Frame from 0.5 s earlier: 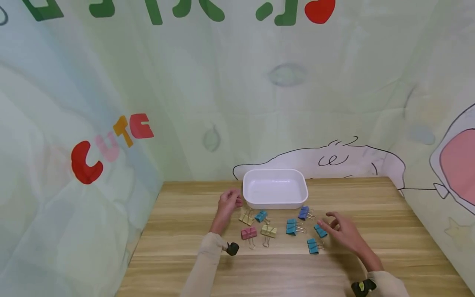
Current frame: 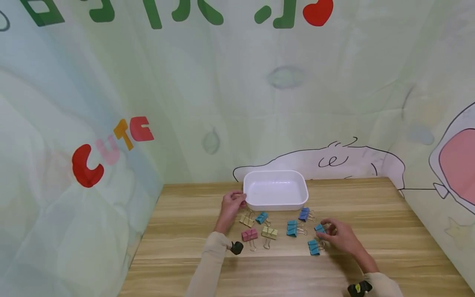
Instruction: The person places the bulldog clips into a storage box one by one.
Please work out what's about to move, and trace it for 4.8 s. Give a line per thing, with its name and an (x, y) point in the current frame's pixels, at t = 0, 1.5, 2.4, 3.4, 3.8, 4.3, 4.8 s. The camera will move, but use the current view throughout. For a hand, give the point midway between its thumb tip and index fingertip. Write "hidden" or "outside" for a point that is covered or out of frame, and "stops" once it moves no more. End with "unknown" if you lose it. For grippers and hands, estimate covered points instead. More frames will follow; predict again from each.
teal bulldog clip: (320, 229) (298, 186) (276, 195) stops
right hand: (308, 228) (291, 185) (284, 186) (300, 219) (304, 234) (302, 243) (307, 236)

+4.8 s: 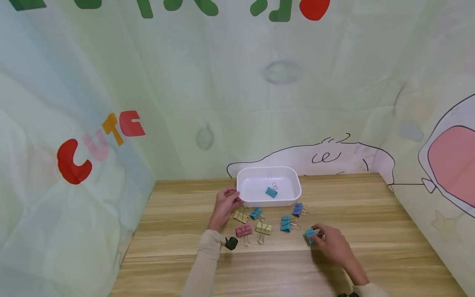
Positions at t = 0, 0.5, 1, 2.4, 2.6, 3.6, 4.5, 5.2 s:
teal bulldog clip: (310, 237) (308, 200) (282, 190) stops
large teal bulldog clip: (286, 224) (286, 224) (286, 224) (286, 224) (285, 223) (283, 223) (260, 186) (261, 196)
right hand: (300, 231) (298, 197) (282, 181) (280, 218) (278, 222) (276, 220) (253, 178) (266, 182)

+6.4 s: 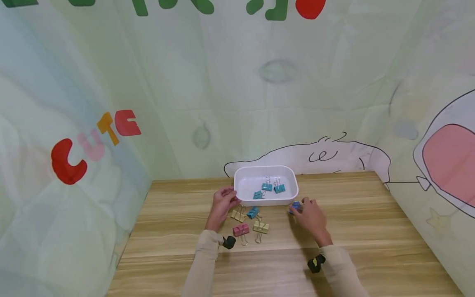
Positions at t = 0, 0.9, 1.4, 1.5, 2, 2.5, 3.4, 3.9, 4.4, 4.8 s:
dark blue bulldog clip: (295, 206) (300, 207) (306, 184) (302, 181) (278, 175) (269, 194) stops
yellow bulldog clip: (260, 227) (260, 227) (260, 227) (260, 227) (260, 227) (260, 227) (260, 227) (259, 227) (262, 231) (274, 227)
right hand: (287, 205) (293, 206) (297, 184) (294, 180) (271, 174) (271, 183) (256, 225) (253, 229) (257, 231) (268, 227)

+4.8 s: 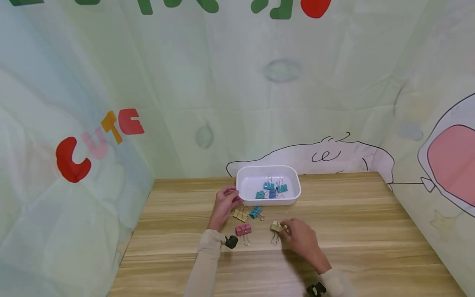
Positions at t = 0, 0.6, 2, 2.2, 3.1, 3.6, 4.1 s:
yellow bulldog clip: (277, 227) (293, 196) (285, 193) stops
pink bulldog clip: (243, 229) (243, 229) (243, 229) (243, 229) (242, 230) (244, 236) (258, 230)
right hand: (270, 227) (286, 196) (266, 203) (257, 211) (235, 229) (237, 235) (251, 229)

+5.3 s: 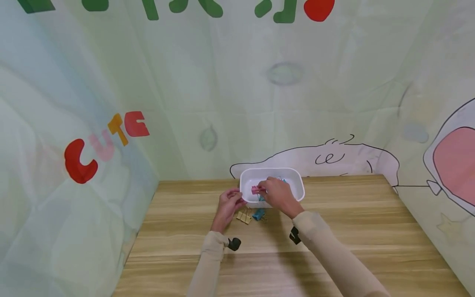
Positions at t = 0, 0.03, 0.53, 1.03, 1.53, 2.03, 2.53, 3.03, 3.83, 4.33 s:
teal bulldog clip: (258, 214) (258, 214) (258, 214) (258, 214) (258, 214) (257, 215) (261, 219) (266, 216) (264, 187) (263, 176)
right hand: (249, 189) (249, 189) (249, 194) (255, 210) (256, 212) (248, 214) (252, 220) (256, 218) (255, 188) (253, 178)

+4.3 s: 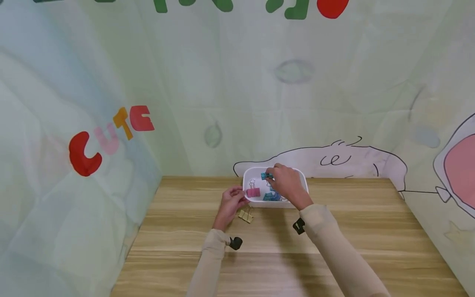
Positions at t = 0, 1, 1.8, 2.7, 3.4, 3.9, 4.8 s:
teal bulldog clip: (266, 176) (261, 184) (261, 184) (261, 184) (261, 184) (261, 184) hidden
yellow bulldog clip: (246, 216) (246, 216) (246, 216) (243, 216) (250, 224) (257, 221) (261, 186)
right hand: (257, 177) (246, 190) (242, 215) (239, 217) (245, 223) (253, 220) (255, 184)

